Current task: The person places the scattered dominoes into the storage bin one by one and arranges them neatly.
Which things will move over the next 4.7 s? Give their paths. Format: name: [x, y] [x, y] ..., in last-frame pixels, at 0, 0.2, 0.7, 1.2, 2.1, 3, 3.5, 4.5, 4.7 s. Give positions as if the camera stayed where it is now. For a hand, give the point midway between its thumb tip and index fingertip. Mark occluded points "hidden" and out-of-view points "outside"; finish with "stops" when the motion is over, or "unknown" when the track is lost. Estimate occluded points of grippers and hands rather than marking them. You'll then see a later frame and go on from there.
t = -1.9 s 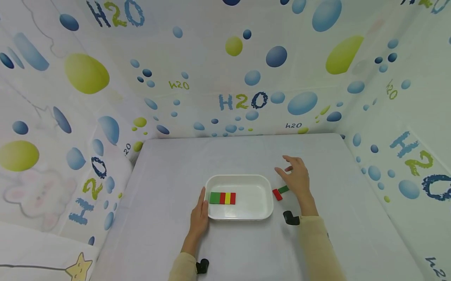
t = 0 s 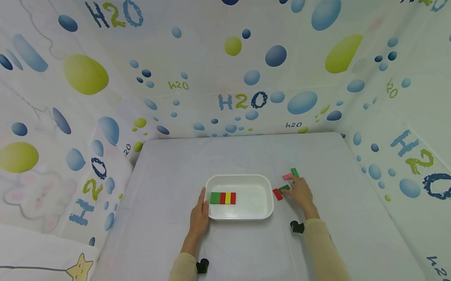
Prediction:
dark green domino: [284, 188] [284, 188] [285, 188] [284, 188] [286, 186] [288, 175] [286, 170] [265, 173] [257, 176]
right hand: [280, 185] [279, 185] [279, 186] [280, 188] [282, 187] [283, 176] [280, 171] [259, 174] [251, 178]

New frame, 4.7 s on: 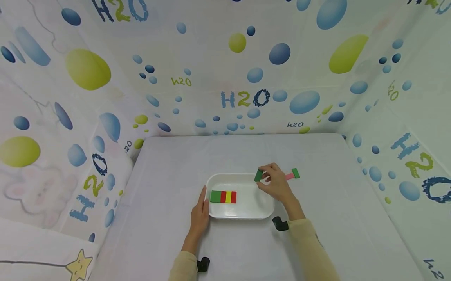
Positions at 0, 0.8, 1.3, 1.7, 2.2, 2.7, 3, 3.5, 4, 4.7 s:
dark green domino: [259, 176] [241, 192] [239, 197] stops
right hand: [253, 177] [234, 193] [232, 198] [233, 200] [233, 199] [232, 199] [232, 199] [231, 197] [231, 193] [240, 179]

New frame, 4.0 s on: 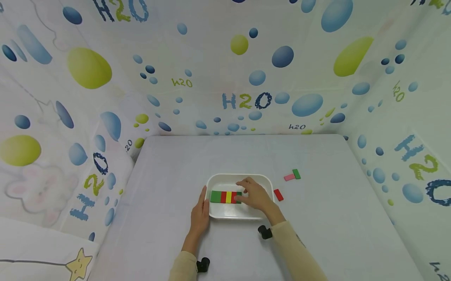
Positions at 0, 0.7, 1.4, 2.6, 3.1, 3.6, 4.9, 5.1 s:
right hand: [230, 191] [239, 178] [270, 171] [276, 189] [275, 193] [274, 195] [274, 193] [276, 191]

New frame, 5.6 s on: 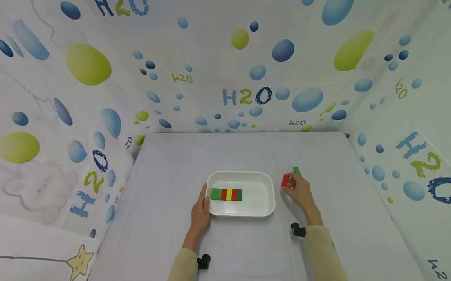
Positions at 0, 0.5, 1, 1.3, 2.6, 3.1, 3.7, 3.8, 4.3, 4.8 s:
red domino: [285, 180] [285, 175] [277, 172] [271, 173] [247, 186] [246, 190] [246, 193] stops
right hand: [279, 182] [279, 176] [271, 173] [265, 174] [241, 187] [239, 192] [240, 195] stops

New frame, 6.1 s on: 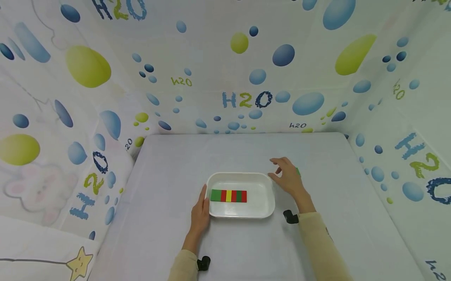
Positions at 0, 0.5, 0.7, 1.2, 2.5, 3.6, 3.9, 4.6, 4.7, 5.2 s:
green domino: [298, 172] [298, 172] [298, 172] [298, 172] [299, 176] [302, 171] [300, 167] [282, 166] [279, 168] [260, 179]
right hand: [264, 167] [286, 158] [290, 158] [293, 164] [291, 176] [295, 171] [293, 168] [276, 168] [272, 169] [253, 180]

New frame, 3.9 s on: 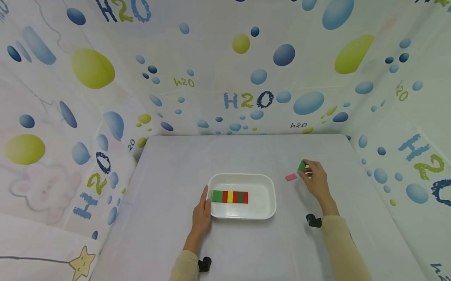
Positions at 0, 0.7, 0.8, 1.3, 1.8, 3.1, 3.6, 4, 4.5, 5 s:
green domino: [302, 166] [284, 165] [281, 166] [262, 177] [252, 188] [251, 195] stops
right hand: [295, 167] [278, 167] [274, 168] [256, 179] [245, 190] [243, 198] [243, 198] [243, 198] [243, 197] [243, 191]

